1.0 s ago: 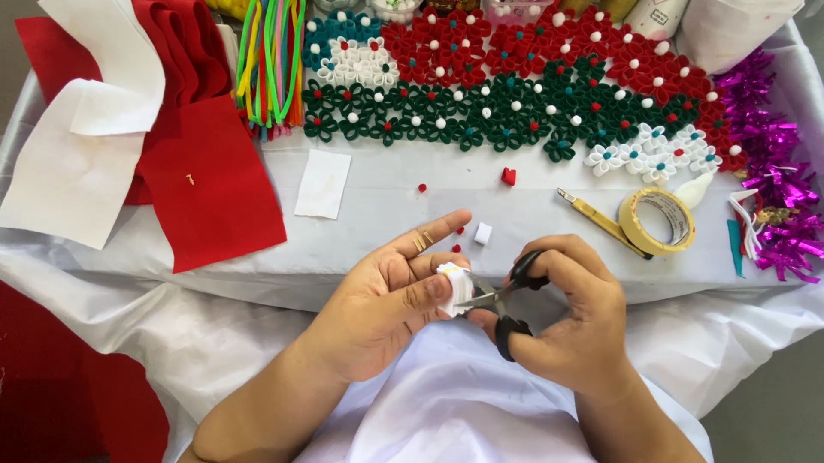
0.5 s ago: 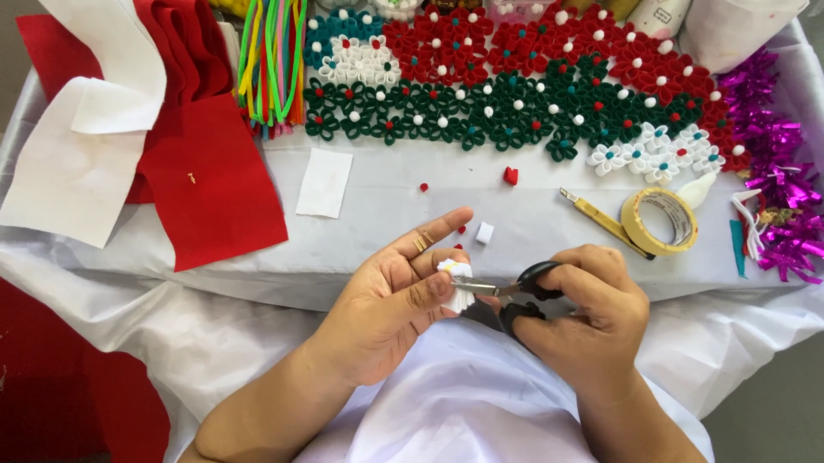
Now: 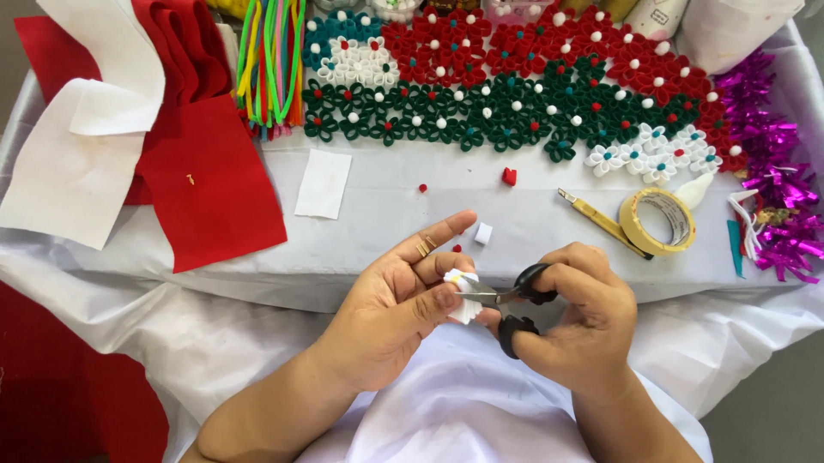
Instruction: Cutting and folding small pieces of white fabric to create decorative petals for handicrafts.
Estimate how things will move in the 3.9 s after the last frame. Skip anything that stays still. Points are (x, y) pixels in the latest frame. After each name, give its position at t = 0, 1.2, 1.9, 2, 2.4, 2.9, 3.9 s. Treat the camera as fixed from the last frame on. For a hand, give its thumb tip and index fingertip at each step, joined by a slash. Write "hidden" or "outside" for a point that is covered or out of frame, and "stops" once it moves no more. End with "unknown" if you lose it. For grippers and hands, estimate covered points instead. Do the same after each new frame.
black-handled scissors: (503, 298) (544, 325) (533, 313) (532, 312) (553, 317) (525, 320) (483, 300)
small folded white fabric petal bundle: (462, 295) (456, 315) (454, 320) (453, 321) (452, 315) (454, 318) (444, 277)
left hand: (456, 290)/(471, 219) (466, 324)/(393, 185) (456, 323)/(420, 205) (454, 324)/(425, 206) (454, 323)/(411, 192) (454, 324)/(420, 196) (434, 278)/(440, 205)
right hand: (484, 315)/(534, 301) (513, 343)/(576, 329) (551, 305)/(583, 308) (549, 301)/(582, 305) (582, 332)/(603, 309) (542, 310)/(576, 312) (470, 305)/(513, 318)

